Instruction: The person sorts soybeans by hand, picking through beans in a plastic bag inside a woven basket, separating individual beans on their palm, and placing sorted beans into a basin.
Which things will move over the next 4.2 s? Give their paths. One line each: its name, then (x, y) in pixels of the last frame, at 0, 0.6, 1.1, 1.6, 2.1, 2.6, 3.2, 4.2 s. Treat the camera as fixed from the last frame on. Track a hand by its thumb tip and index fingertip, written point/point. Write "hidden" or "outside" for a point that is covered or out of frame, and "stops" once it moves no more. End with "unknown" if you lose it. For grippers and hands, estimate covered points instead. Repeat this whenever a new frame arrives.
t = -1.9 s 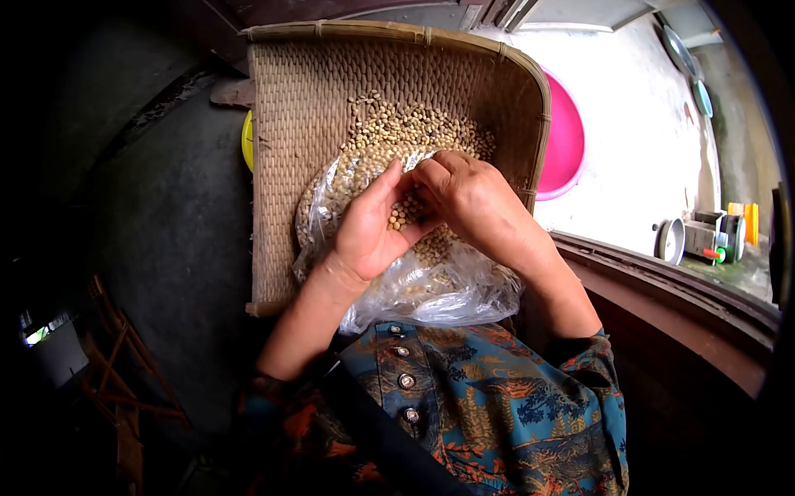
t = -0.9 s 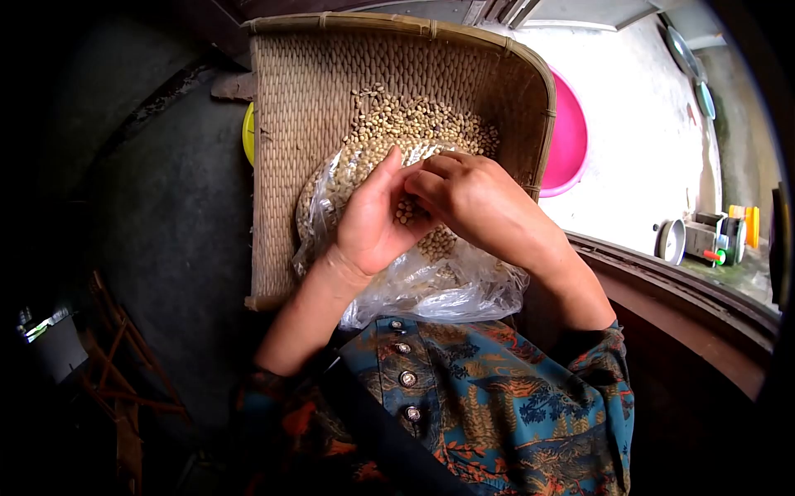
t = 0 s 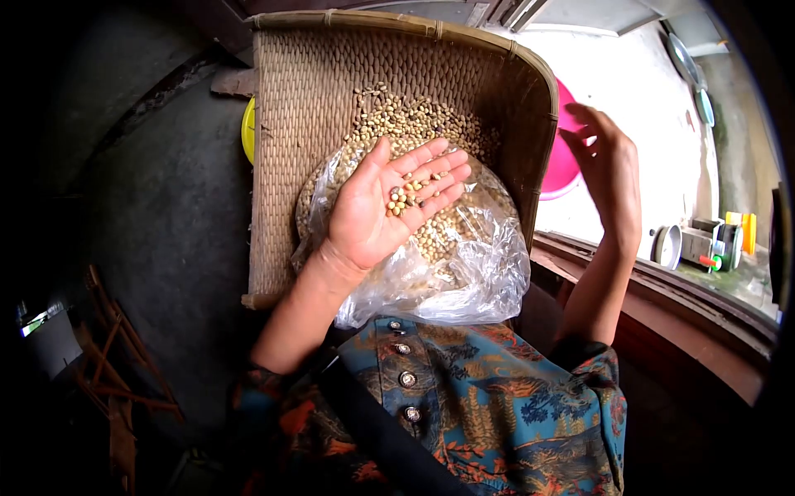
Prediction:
left hand: (382, 135)/(447, 146) (380, 143)/(437, 159) (376, 134)/(448, 143) (379, 129)/(448, 140) (378, 132)/(448, 140) (383, 135)/(448, 145) (378, 136)/(442, 145) unknown
right hand: (566, 133)/(568, 109) (434, 197)/(427, 183) (596, 119)/(594, 114) (485, 190)/(484, 169) (464, 173)/(463, 152) (427, 202)/(426, 189) (426, 178)/(432, 161) (419, 220)/(427, 204)

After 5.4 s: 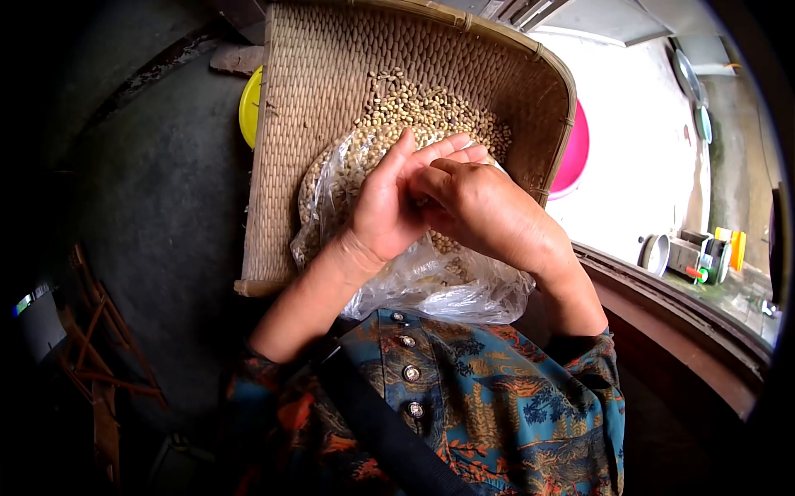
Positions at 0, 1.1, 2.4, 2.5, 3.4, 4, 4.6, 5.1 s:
clear plastic bag of soybeans: (420, 254) (420, 254) (420, 254) (420, 254) (459, 225) (452, 219) (445, 222) (448, 198)
left hand: (403, 123)/(466, 140) (388, 126)/(455, 133) (470, 45)/(488, 47) (456, 33)/(478, 32) (380, 241)/(397, 224) (373, 245)/(397, 226) (329, 174)/(327, 162) (394, 220)/(411, 205)
right hand: (434, 209)/(426, 189) (459, 182)/(455, 169) (588, 177)/(599, 149) (580, 188)/(590, 159) (539, 159)/(540, 145) (509, 149)/(505, 140) (470, 233)/(464, 191) (448, 259)/(446, 250)

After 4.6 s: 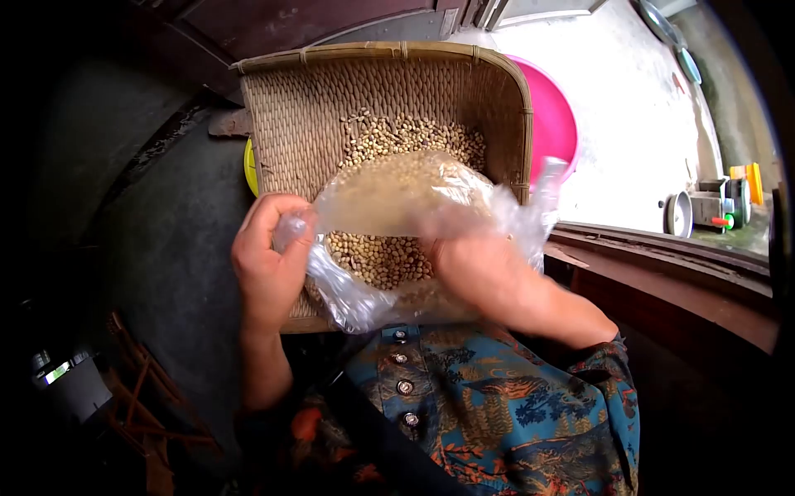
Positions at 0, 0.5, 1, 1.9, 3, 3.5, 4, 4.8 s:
clear plastic bag of soybeans: (410, 238) (422, 214) (409, 231) (405, 228) (407, 222) (401, 225) (399, 223) (392, 223)
pair of soybeans: hidden hidden hidden hidden hidden hidden (333, 306) (319, 269)
left hand: (305, 220)/(300, 211) (373, 245)/(385, 230) (367, 214)/(365, 195) (371, 283)/(374, 267) (369, 244)/(381, 254) (261, 272)/(281, 267) (304, 263)/(335, 248) (293, 261)/(312, 248)
right hand: (440, 242)/(425, 207) (437, 270)/(434, 263) (433, 208)/(437, 202) (421, 281)/(419, 275) (412, 250)/(398, 262) (418, 236)/(397, 248) (332, 302)/(318, 287) (333, 287)/(325, 279)

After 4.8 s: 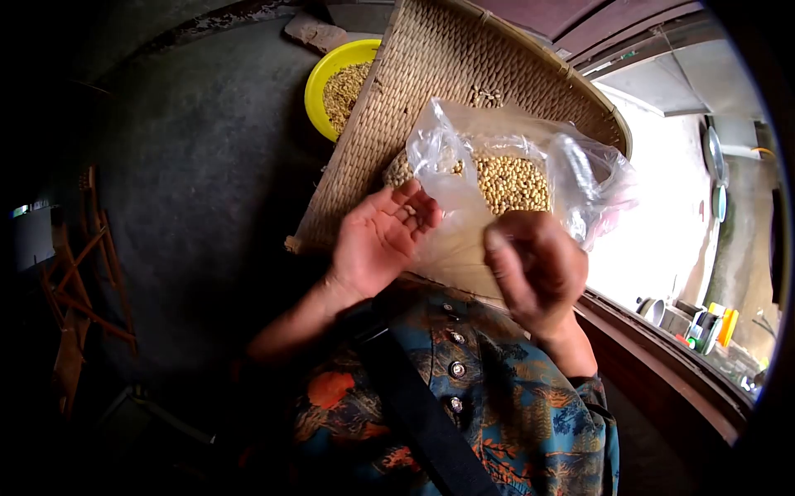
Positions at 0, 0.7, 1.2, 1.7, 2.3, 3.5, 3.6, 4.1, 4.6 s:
clear plastic bag of soybeans: (503, 192) (503, 192) (499, 220) (508, 206) (495, 206) (520, 225) (519, 227) (522, 227) (537, 226)
pair of soybeans: (410, 211) (522, 164) (641, 120) hidden hidden hidden hidden hidden hidden
handful of soybeans: hidden hidden hidden hidden hidden (542, 177) (531, 174) (437, 161) (434, 171)
left hand: (383, 189)/(415, 187) (509, 140)/(542, 143) (650, 104)/(653, 105) (603, 248)/(595, 242) (471, 161)/(480, 125) (547, 150)/(561, 161) (536, 145)/(549, 152) (440, 136)/(445, 125) (439, 145)/(441, 133)
right hand: (488, 237)/(491, 226) (537, 205)/(550, 178) (562, 191)/(584, 168) (552, 243)/(569, 212) (544, 244)/(540, 229) (510, 269)/(507, 253) (508, 269)/(501, 244) (512, 274)/(503, 241) (502, 184)/(498, 172)

